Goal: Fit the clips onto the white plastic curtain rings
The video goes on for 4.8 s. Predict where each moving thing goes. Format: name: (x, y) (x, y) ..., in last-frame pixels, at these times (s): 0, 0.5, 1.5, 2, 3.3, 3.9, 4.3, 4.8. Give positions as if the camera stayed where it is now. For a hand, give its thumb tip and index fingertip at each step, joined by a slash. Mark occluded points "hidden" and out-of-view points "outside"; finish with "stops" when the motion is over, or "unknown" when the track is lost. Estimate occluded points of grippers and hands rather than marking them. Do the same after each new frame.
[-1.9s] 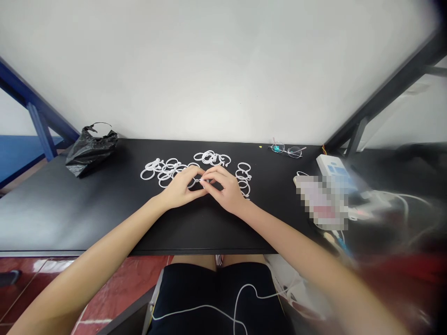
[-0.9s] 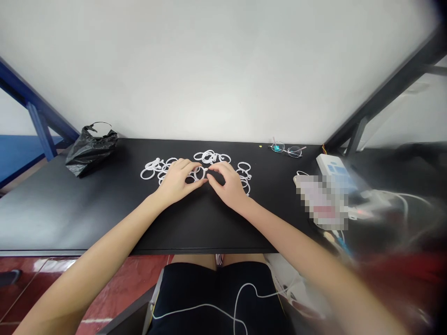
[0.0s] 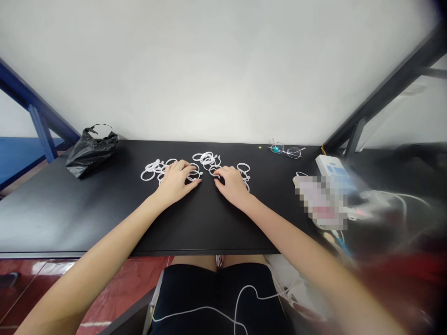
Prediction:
white plastic curtain ring: (215, 170) (209, 171) (208, 170) (208, 170) (208, 170) (209, 172) (210, 178) (209, 179)
left hand: (200, 179)/(198, 170) (205, 182)/(207, 167) (204, 177)/(203, 187) (200, 178)/(197, 190) (194, 169)/(193, 178) (196, 171)/(195, 176) (197, 175)/(197, 177) (202, 181)/(205, 179)
right hand: (216, 178)/(213, 177) (212, 177)/(208, 179) (209, 178)/(203, 179) (206, 183)/(199, 185) (205, 184)/(203, 188) (205, 187)/(203, 182) (210, 183)/(206, 186) (208, 185)/(205, 187)

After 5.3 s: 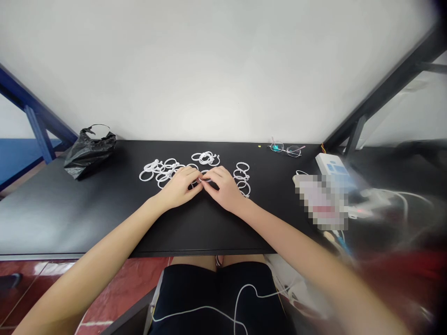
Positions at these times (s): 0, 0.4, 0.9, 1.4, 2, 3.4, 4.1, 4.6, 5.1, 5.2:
white plastic curtain ring: (205, 177) (201, 172) (199, 179) (197, 182) stops
white plastic curtain ring: (240, 173) (240, 173) (240, 173) (240, 173) (240, 173) (240, 173) (231, 174) (225, 174) (214, 181) (212, 182)
white plastic curtain ring: (242, 166) (242, 166) (242, 166) (242, 166) (242, 166) (242, 166) (239, 167) (235, 169) (231, 170) (231, 170)
left hand: (202, 183)/(201, 185) (199, 177)/(198, 179) (204, 187)/(206, 173) (201, 178)/(200, 186) (199, 178)/(196, 189) (204, 182)/(202, 178) (205, 186)/(201, 180) (204, 186)/(201, 180) (209, 189)/(208, 178) (211, 192)/(209, 183)
right hand: (203, 181)/(201, 182) (206, 177)/(204, 174) (205, 181)/(199, 181) (204, 182)/(198, 183) (203, 183)/(197, 181) (208, 181)/(204, 181) (221, 177)/(211, 175) (229, 174)/(211, 170) (215, 175)/(206, 179) (211, 178)/(205, 180)

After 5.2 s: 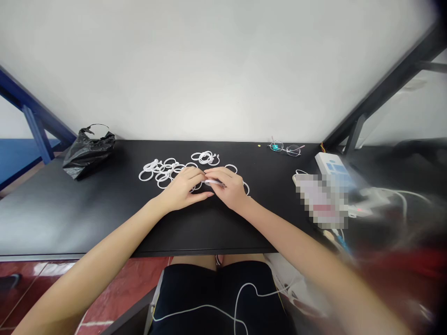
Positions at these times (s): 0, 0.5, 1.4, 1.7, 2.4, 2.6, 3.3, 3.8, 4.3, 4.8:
white plastic curtain ring: (212, 181) (205, 178) (199, 172) (200, 171) (199, 177) (198, 178) (195, 177) (194, 177) (194, 177) hidden
white plastic curtain ring: (230, 169) (230, 169) (230, 169) (230, 169) (230, 169) (230, 169) hidden hidden (220, 175) (210, 178)
left hand: (211, 192)/(209, 183) (201, 176)/(199, 185) (199, 171)/(193, 185) (199, 171)/(196, 184) (205, 181)/(204, 174) (205, 181)/(204, 176) (202, 178)/(196, 171) (202, 181)/(196, 175) (203, 182)/(197, 170) (202, 179)/(201, 180)
right hand: (211, 177)/(205, 180) (205, 181)/(203, 181) (205, 183)/(197, 180) (207, 180)/(200, 174) (205, 181)/(203, 182) (205, 181)/(204, 183) (215, 175)/(213, 170) (223, 177)/(211, 176) (217, 174)/(207, 175) (208, 174)/(210, 170)

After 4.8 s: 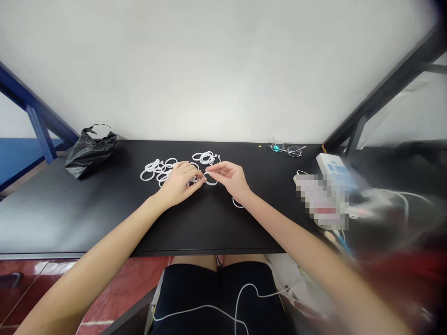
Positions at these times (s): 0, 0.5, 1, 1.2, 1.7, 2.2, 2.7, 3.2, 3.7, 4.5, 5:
white plastic curtain ring: (211, 178) (201, 177) (197, 177) (199, 176) (200, 175) (200, 175) (195, 174) (194, 172) hidden hidden hidden
white plastic curtain ring: (198, 156) (198, 156) (198, 156) (198, 156) (198, 156) (198, 156) (198, 156) (198, 156) (205, 159) (224, 170) (228, 174)
white plastic curtain ring: (206, 158) (206, 158) (206, 158) (206, 158) (206, 158) (206, 158) (206, 158) (206, 158) (213, 159) (233, 167) (238, 167)
white plastic curtain ring: (214, 159) (214, 159) (214, 159) (214, 159) (214, 159) (214, 159) (214, 159) (214, 159) (219, 159) (234, 165) (239, 160)
left hand: (204, 179)/(202, 180) (201, 174)/(198, 181) (200, 174)/(195, 183) (200, 174)/(199, 178) (205, 181)/(210, 168) (204, 179)/(209, 168) (201, 175)/(204, 163) (191, 166)/(194, 163) (217, 161)/(218, 156) (224, 175)/(230, 174) (230, 177)/(234, 179)
right hand: (209, 174)/(211, 171) (208, 176)/(210, 171) (204, 184)/(202, 182) (206, 181)/(204, 181) (208, 176)/(207, 179) (209, 176)/(208, 180) (210, 174)/(209, 173) (234, 154)/(232, 158) (244, 148)/(242, 153) (237, 164)/(235, 161) (241, 153)/(247, 150)

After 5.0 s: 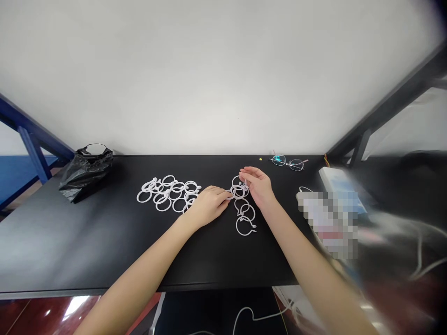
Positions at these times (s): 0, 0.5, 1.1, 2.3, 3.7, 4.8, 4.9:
white plastic curtain ring: (228, 194) (220, 187) (216, 187) (213, 193) hidden hidden hidden
white plastic curtain ring: (239, 191) (239, 191) hidden hidden (234, 194) (225, 187) (225, 188)
left hand: (229, 198)/(233, 199) (224, 179)/(227, 185) (218, 175)/(221, 180) (212, 183)/(218, 198) (217, 185)/(216, 189) (229, 195)/(222, 195) (227, 193)/(221, 194)
right hand: (241, 173)/(246, 169) (237, 177)/(241, 174) (222, 190)/(219, 184) (218, 200)/(227, 211) (236, 192)/(228, 187) (230, 181)/(229, 183) (231, 181)/(229, 183)

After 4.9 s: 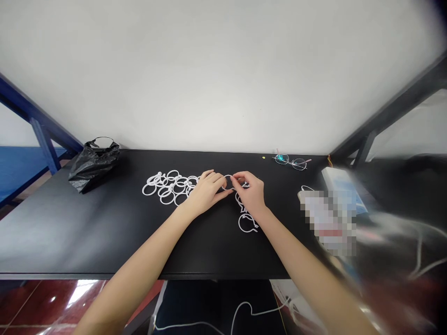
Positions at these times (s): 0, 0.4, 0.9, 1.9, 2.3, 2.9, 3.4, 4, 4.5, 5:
white plastic curtain ring: (228, 183) (220, 175) (223, 178) (215, 188) (200, 184) hidden hidden hidden hidden hidden
white plastic curtain ring: hidden hidden hidden hidden hidden hidden hidden (233, 185) (225, 175) (222, 173)
left hand: (231, 189)/(224, 190) (224, 180)/(219, 186) (224, 181)/(225, 185) (216, 177)/(215, 188) (209, 175)/(205, 184) (209, 175)/(207, 181) (211, 175)/(210, 180) (231, 189)/(233, 190) (224, 175)/(220, 175) (220, 171)/(218, 170)
right hand: (234, 177)/(233, 179) (230, 181)/(229, 174) (230, 180)/(229, 175) (221, 188)/(222, 189) (241, 189)/(233, 184) (239, 189)/(228, 185) (238, 184)/(230, 182) (235, 179)/(230, 180) (232, 180)/(230, 173) (229, 183)/(228, 171)

